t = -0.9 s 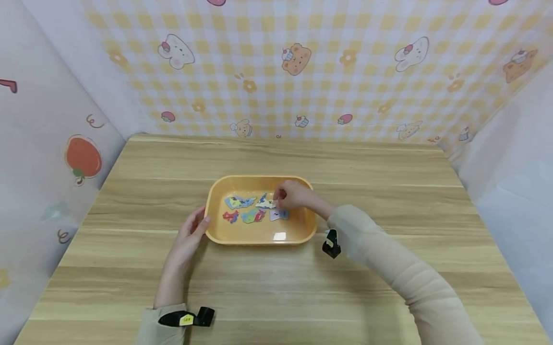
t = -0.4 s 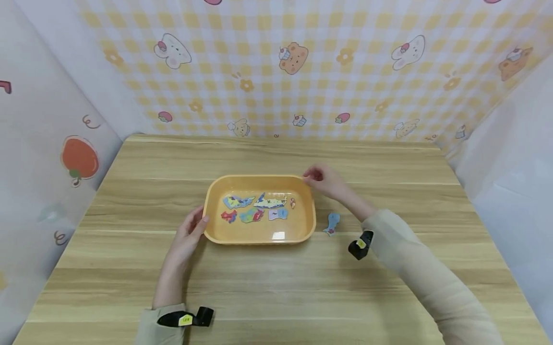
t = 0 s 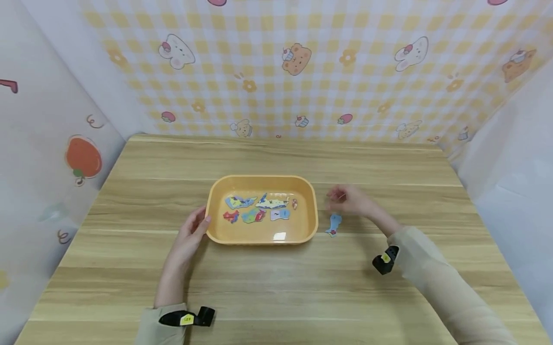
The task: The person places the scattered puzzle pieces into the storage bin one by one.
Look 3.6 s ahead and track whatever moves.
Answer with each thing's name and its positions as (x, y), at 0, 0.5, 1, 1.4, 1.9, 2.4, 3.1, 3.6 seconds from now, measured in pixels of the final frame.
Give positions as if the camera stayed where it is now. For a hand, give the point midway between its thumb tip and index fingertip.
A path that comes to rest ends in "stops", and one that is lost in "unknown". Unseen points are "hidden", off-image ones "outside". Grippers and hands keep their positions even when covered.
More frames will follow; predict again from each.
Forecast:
light blue puzzle piece with a red spot: (334, 224) (334, 223) (335, 224) (337, 222) (342, 210) (328, 200) (279, 211) (274, 231)
right hand: (325, 203) (330, 224) (332, 221) (341, 220) (346, 209) (333, 199) (282, 211) (275, 230)

